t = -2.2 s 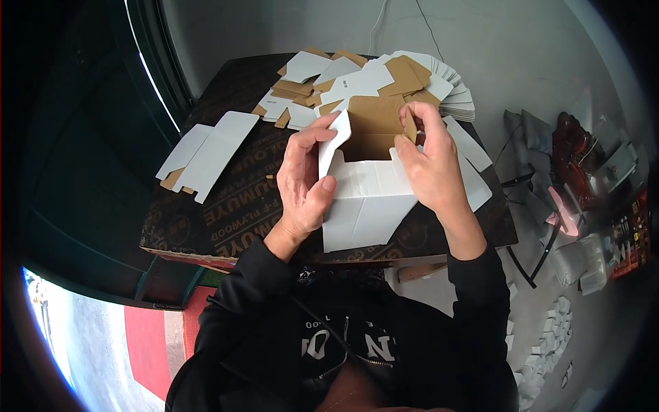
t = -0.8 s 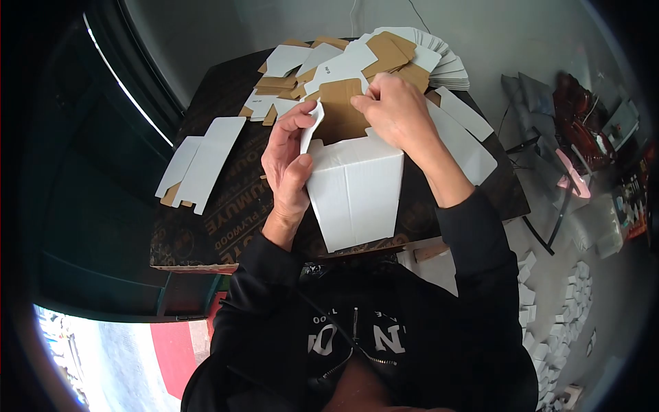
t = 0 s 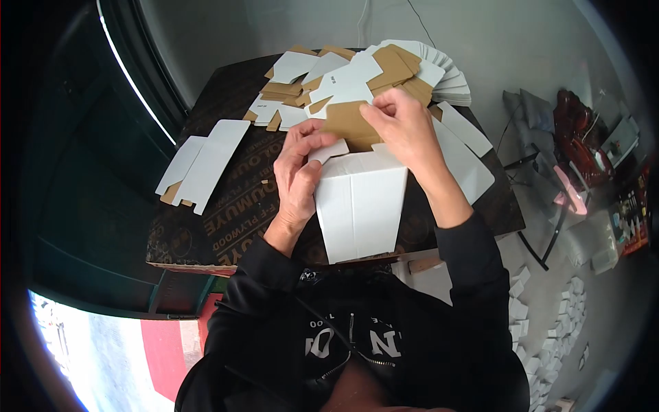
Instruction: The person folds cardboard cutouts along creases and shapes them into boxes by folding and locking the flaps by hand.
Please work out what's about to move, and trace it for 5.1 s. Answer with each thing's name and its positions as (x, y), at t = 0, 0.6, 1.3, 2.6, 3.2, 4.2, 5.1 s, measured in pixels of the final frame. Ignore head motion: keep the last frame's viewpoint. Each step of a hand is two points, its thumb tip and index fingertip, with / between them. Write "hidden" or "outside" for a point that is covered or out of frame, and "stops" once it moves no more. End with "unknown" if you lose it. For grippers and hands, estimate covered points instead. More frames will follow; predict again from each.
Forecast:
white cardboard box: (359, 188) (361, 187) (362, 187) (388, 231) (399, 245) (395, 243) (366, 199)
left hand: (321, 173)/(338, 141) (328, 172)/(338, 130) (328, 177)/(335, 134) (374, 278)/(338, 159) (385, 289)/(356, 164) (381, 298)/(353, 178) (299, 164)/(329, 177)
right hand: (370, 116)/(377, 122) (374, 131)/(370, 125) (375, 199)/(369, 155) (395, 204)/(388, 183) (402, 222)/(392, 197) (419, 226)/(412, 201) (415, 195)/(404, 166)

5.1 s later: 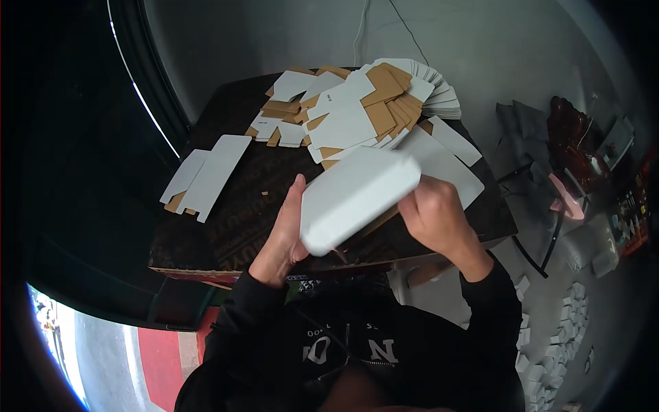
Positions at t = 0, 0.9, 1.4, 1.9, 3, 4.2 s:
white cardboard box: (358, 206) (350, 204) (357, 207) (355, 206) (363, 201) (346, 163)
left hand: (296, 175)/(325, 188) (355, 252)/(318, 182) (352, 252)/(318, 183) (352, 250)/(320, 181) (324, 249)/(305, 190) (338, 195)/(307, 131)
right hand: (402, 200)/(390, 173) (372, 204)/(357, 204) (368, 216)/(368, 219) (361, 227)/(351, 235) (425, 207)/(419, 205) (369, 144)/(377, 125)

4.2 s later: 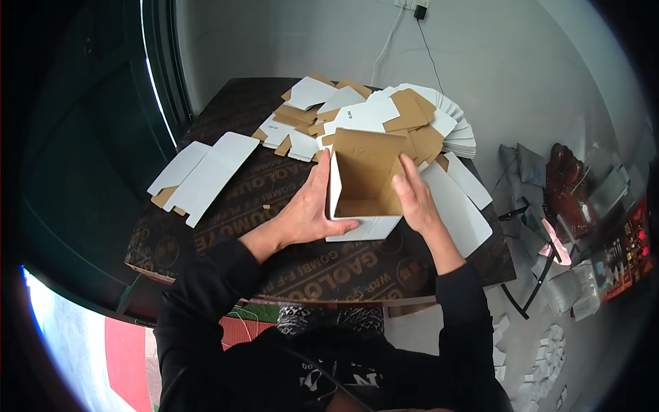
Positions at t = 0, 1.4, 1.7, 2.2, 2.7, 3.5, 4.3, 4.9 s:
white cardboard box: (368, 191) (376, 209) (371, 205) (368, 205) (367, 204) (367, 205) (365, 208) (511, 212)
left hand: (352, 224)/(331, 148) (352, 236)/(344, 192) (351, 227)/(344, 183) (349, 222)/(346, 187) (349, 219)/(350, 191) (349, 223)/(367, 208) (342, 217)/(353, 212) (303, 164)/(309, 171)
right hand: (397, 175)/(403, 154) (401, 199)/(390, 192) (409, 205)/(387, 191) (382, 218)/(375, 195) (381, 220)/(370, 201) (383, 222)/(368, 207) (376, 230)/(367, 191) (526, 245)/(539, 209)

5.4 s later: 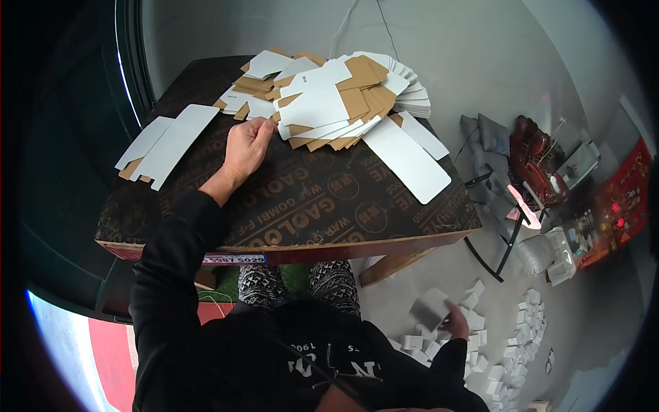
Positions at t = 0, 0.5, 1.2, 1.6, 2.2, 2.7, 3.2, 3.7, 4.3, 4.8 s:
white cardboard box: (432, 308) outside hidden hidden hidden hidden hidden hidden hidden hidden
stack of flat cardboard cutouts: (261, 91) (261, 91) (261, 91) (261, 91) (261, 91) (261, 91) (263, 90) (256, 81) (237, 59) (257, 53)
white and brown cardboard box blank: (281, 66) (281, 66) (281, 66) (281, 66) (281, 66) (281, 66) (283, 68) (267, 58) (226, 28) (257, 27)
left hand: (270, 122)/(273, 131) (274, 124)/(279, 131) (283, 140)/(279, 154) (282, 143)/(279, 151) (256, 74)/(250, 81) (252, 55)/(243, 65) (251, 53)/(244, 61) (234, 50)/(227, 58) (203, 45)/(197, 56) (204, 34)/(204, 44)
right hand: (466, 296)/(462, 298) (524, 393)/(527, 401) (520, 165)/(517, 158) (359, 103)/(359, 91) (332, 137)/(334, 109) stops

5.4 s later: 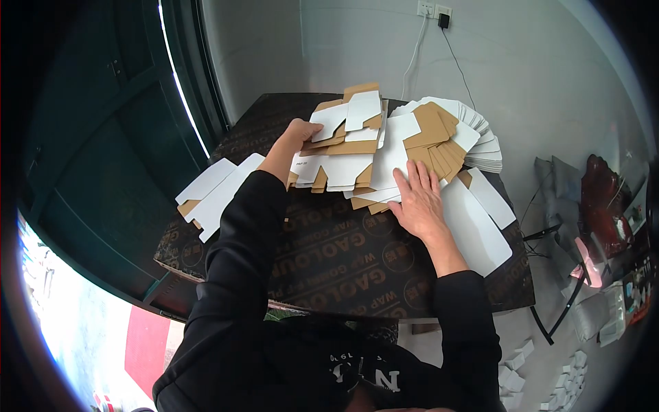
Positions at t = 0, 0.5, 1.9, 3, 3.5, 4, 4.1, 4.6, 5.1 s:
stack of flat cardboard cutouts: (341, 150) (324, 150) stops
white and brown cardboard box blank: (346, 114) (345, 113) (381, 179) (374, 185) (373, 186) (378, 196) (376, 201) (373, 207) (350, 191)
left hand: (303, 94)/(306, 101) (316, 100)/(320, 105) (326, 175)/(332, 177) (338, 198)/(342, 189) (304, 155)/(332, 170) (320, 186)/(348, 193) (324, 187)/(347, 195) (325, 185)/(349, 192) (310, 172)/(338, 174)
right hand: (395, 200)/(400, 171) (394, 197)/(401, 174) (435, 169)/(425, 176) (439, 164)/(417, 163) (448, 168)/(421, 158) (456, 171)/(432, 153) (457, 174)/(434, 155) (456, 180)/(427, 160) (432, 186)/(384, 187)

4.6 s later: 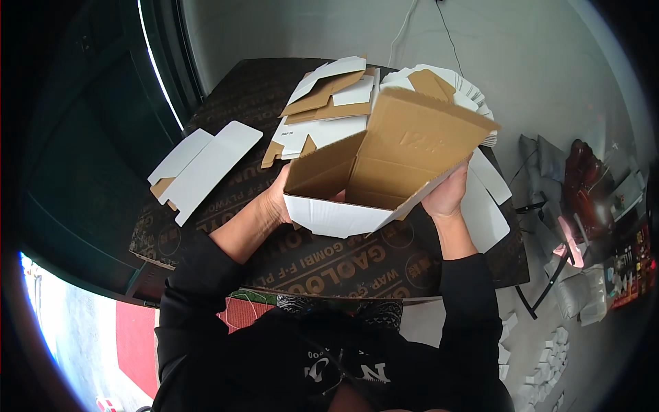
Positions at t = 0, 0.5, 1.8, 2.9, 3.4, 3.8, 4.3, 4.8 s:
white and brown cardboard box blank: (371, 177) (346, 160) (379, 173) (395, 170) (395, 171) (396, 171) (393, 179) (398, 180)
left hand: (317, 154)/(343, 161) (301, 139)/(332, 140) (336, 161)/(344, 173) (369, 219)/(350, 130) (374, 221)/(345, 127) (373, 215)/(347, 125) (372, 225)/(350, 130) (372, 232)/(352, 129)
right hand: (465, 152)/(433, 128) (442, 158)/(384, 156) (459, 158)/(425, 121) (432, 172)/(448, 117) (442, 182)/(440, 124) (436, 181)/(432, 132) (446, 172)/(446, 138) (461, 215)/(470, 185)

